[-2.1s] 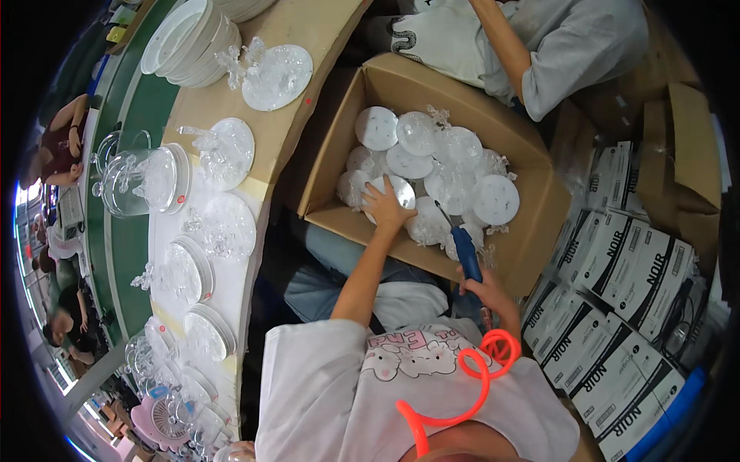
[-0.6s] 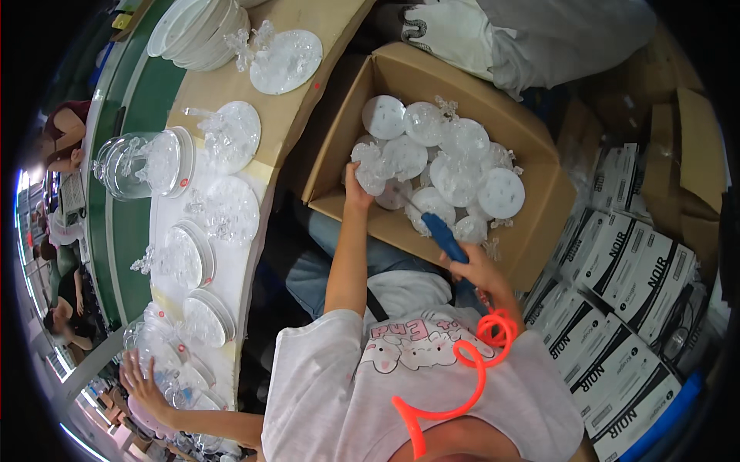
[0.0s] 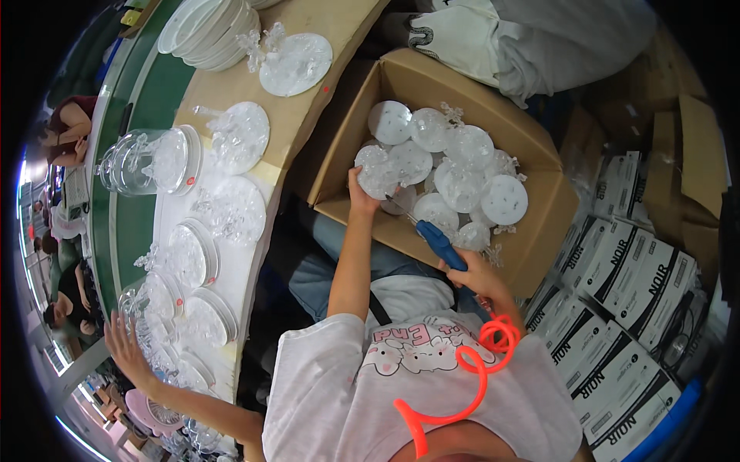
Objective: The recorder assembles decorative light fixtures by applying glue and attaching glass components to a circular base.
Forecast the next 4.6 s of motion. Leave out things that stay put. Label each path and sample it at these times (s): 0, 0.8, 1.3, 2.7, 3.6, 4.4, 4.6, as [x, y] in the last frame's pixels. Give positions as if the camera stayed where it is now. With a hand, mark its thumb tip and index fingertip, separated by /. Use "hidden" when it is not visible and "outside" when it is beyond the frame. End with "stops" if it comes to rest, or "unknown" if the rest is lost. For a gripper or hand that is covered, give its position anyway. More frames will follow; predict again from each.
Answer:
clear cross ornament on white disc: [377, 174] [288, 345] [277, 361] [223, 380] [161, 360] [175, 340] [185, 337]
white ring base: [190, 22] [167, 28] outside [202, 311] [211, 290] [220, 290] [219, 296]
left hand: [358, 167]/[377, 156] [288, 368]/[277, 329] [284, 380]/[273, 343] [250, 373]/[234, 338] [234, 279]/[210, 283] [240, 312]/[215, 302] [245, 300]/[205, 316]
right hand: [450, 275]/[445, 268] [191, 25]/[188, 19] unknown

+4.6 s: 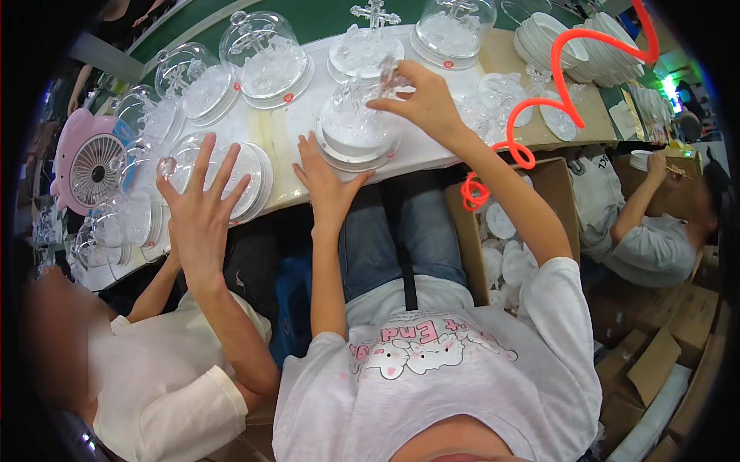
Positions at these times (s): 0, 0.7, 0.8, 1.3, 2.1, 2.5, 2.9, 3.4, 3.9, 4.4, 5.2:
clear cross ornament on white disc: [358, 115] [345, 116] [342, 113] [330, 124] [353, 125] [355, 124] [312, 130] [280, 137] stops
white ring base: [357, 139] [349, 130] [346, 132] [348, 135] [358, 137] [355, 135] [314, 141] [286, 145] stops
white ring base: [553, 38] [553, 38] [553, 38] [553, 38] [553, 38] [553, 38] [553, 38] [553, 38] [612, 30] [378, 181] [397, 151]
left hand: [370, 170]/[314, 133] [354, 164]/[297, 123] [344, 172]/[286, 130] [301, 164]/[320, 125] [362, 166]/[314, 132] [363, 178]/[309, 136] [316, 194]/[284, 179] [332, 203]/[287, 186] [332, 211]/[303, 186] [315, 212]/[336, 195] [417, 192]/[419, 180]
right hand: [376, 101]/[388, 79] [380, 113]/[382, 92] [383, 111]/[385, 92] [384, 112]/[379, 79] [342, 99]/[344, 83] [351, 103]/[349, 61] [337, 151]/[346, 102] [593, 71]/[593, 61] [620, 61]/[614, 58] [423, 150]/[407, 153] [482, 85]/[483, 63]

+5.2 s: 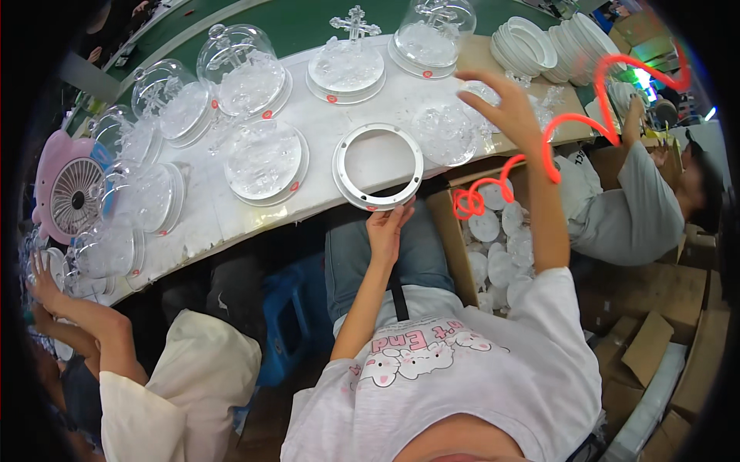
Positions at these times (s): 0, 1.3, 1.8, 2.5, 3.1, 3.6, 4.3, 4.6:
clear cross ornament on white disc: [447, 134] [370, 155] [370, 156] [368, 157] [336, 163] [295, 147] [289, 141] [289, 141]
white ring base: [378, 166] [372, 163] [370, 165] [365, 167] [337, 172] [298, 155] [293, 149] [293, 149]
white ring base: [528, 43] [528, 43] [528, 43] [528, 43] [528, 43] [528, 43] [524, 40] [575, 37]
left hand: [401, 206]/[402, 194] [396, 195]/[398, 186] [396, 196]/[399, 187] [388, 197]/[389, 187] [361, 202]/[363, 194] [339, 205]/[350, 205] [334, 217]/[340, 212] [356, 215]/[359, 211]
right hand: [463, 97]/[463, 74] [378, 115]/[373, 101] [373, 117]/[363, 101] [406, 172]/[397, 127] [383, 165]/[376, 137] [341, 159]/[337, 114] [517, 55]/[515, 51] [577, 58]/[573, 57]

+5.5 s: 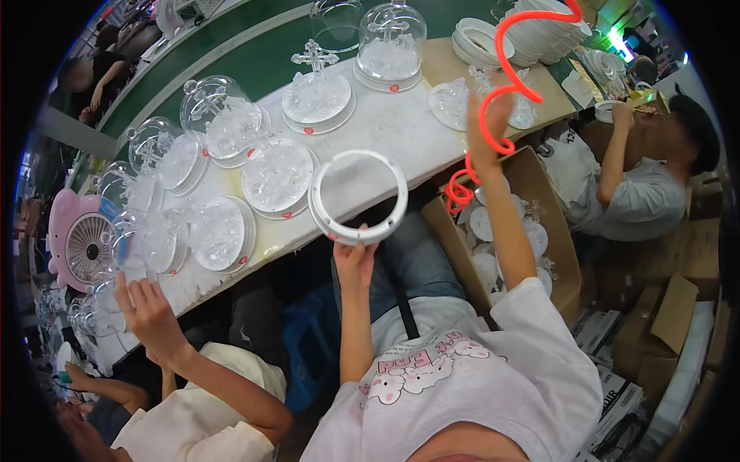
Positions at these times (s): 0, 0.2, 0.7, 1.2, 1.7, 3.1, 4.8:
clear cross ornament on white disc: [454, 105] [464, 105] [376, 161] [375, 164] [374, 164] [364, 144] [364, 144]
white ring base: [358, 196] [374, 173] [375, 171] [374, 173] [374, 173] [366, 152] [366, 152]
white ring base: [483, 39] [483, 39] [483, 39] [483, 39] [483, 39] [507, 39] [450, 143]
left hand: [361, 245]/[349, 226] [373, 213]/[365, 200] [377, 209]/[375, 202] [378, 208]/[377, 204] [378, 208]/[378, 203] [382, 228]/[383, 223] [450, 182]/[447, 168]
right hand: [469, 93]/[490, 79] [487, 73]/[499, 68] [384, 121]/[383, 111] [381, 128]/[389, 121] [384, 128]/[389, 120] [501, 47]/[499, 44] [512, 81]/[516, 73]

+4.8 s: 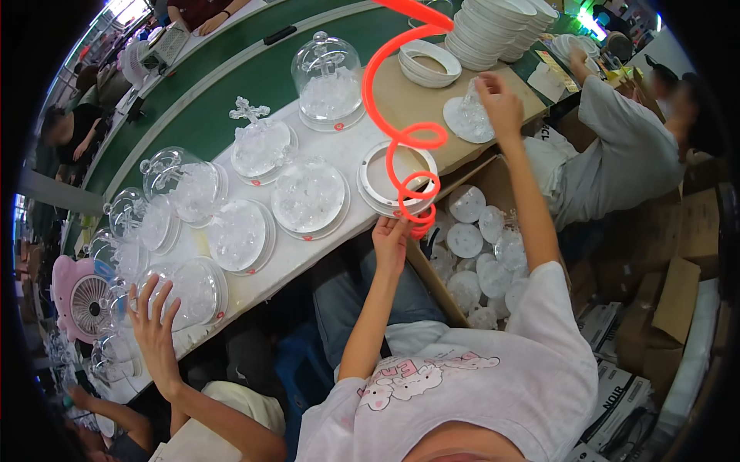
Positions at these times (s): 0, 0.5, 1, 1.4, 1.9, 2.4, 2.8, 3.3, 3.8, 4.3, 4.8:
clear cross ornament on white disc: [469, 118] [441, 115] [393, 160] [392, 162] [393, 164] [392, 163] [396, 143] [389, 154] [398, 143] [392, 162] [389, 163]
right hand: [460, 94]/[464, 83] [456, 102]/[459, 88] [408, 160]/[411, 148] [411, 166]/[412, 155] [416, 169]/[407, 157] [408, 170]/[400, 154] [420, 139]/[412, 127] [427, 149]/[417, 112] [412, 119]/[412, 95] [404, 133]/[396, 110] [398, 123]/[389, 110]

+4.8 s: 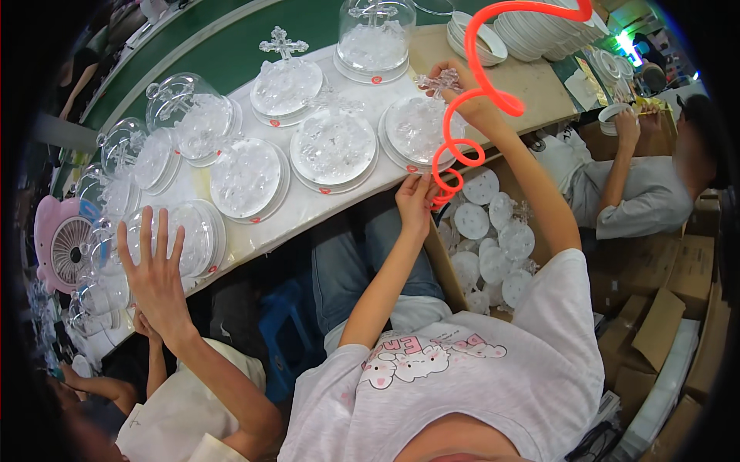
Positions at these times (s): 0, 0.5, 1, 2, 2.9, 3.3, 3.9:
left hand: [424, 174]/[427, 168] [423, 173]/[427, 166] [420, 176]/[423, 167] [415, 179]/[415, 169] [419, 179]/[418, 169] [434, 168]/[421, 163] [434, 160]/[418, 161]
right hand: [441, 90]/[434, 74] [437, 93]/[439, 77] [437, 95]/[438, 84] [442, 98]/[442, 93] [469, 143]/[466, 135] [457, 144]/[460, 139] [458, 149]/[461, 142]

